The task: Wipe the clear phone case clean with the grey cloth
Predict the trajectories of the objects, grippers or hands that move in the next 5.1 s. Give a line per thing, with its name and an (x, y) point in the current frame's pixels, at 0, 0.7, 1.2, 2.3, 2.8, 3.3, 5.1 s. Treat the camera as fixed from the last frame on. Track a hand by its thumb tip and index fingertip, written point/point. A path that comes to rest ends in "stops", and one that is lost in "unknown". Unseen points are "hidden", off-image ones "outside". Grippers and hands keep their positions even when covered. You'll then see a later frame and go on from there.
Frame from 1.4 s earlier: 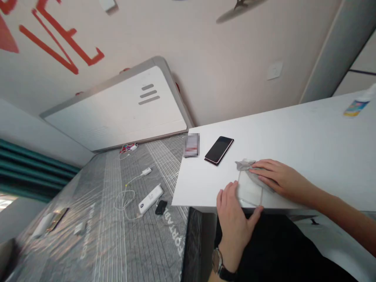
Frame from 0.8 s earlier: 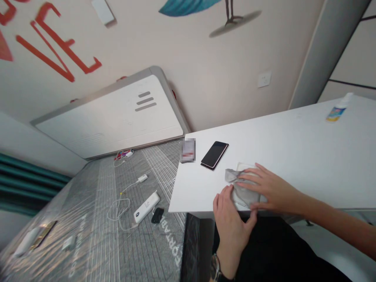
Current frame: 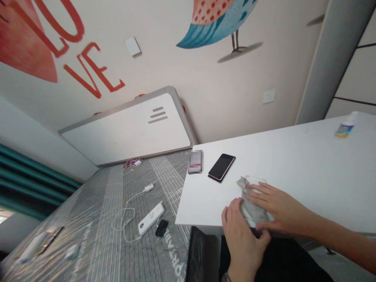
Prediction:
grey cloth: (251, 204) (254, 192) (253, 198) (254, 189) (254, 196) (253, 187) (251, 197)
right hand: (259, 226)/(246, 193) (256, 212)/(246, 193) (257, 215)/(248, 193) (276, 202)/(254, 201) (266, 232)/(245, 195) (265, 224)/(244, 195) (269, 217)/(252, 217)

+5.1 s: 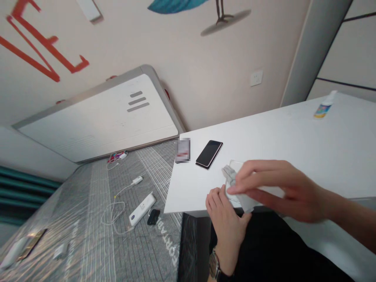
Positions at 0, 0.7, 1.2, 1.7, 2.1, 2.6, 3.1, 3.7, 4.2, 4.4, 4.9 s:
grey cloth: (235, 183) (242, 181) (238, 188) (228, 168) (228, 168) (238, 183) (235, 166) (235, 173) (235, 174) (231, 177) (232, 185)
clear phone case: (238, 185) (236, 187) (237, 185) (239, 171) (240, 182) (238, 187) stops
right hand: (249, 204)/(233, 205) (244, 178)/(233, 172) (229, 168)/(220, 163) (188, 203)/(175, 176) (250, 125)/(250, 114) (234, 187)/(228, 178) (238, 169)/(233, 171) (240, 172)/(233, 175) (238, 176)/(233, 176) (233, 183)/(233, 185) (238, 177)/(233, 180)

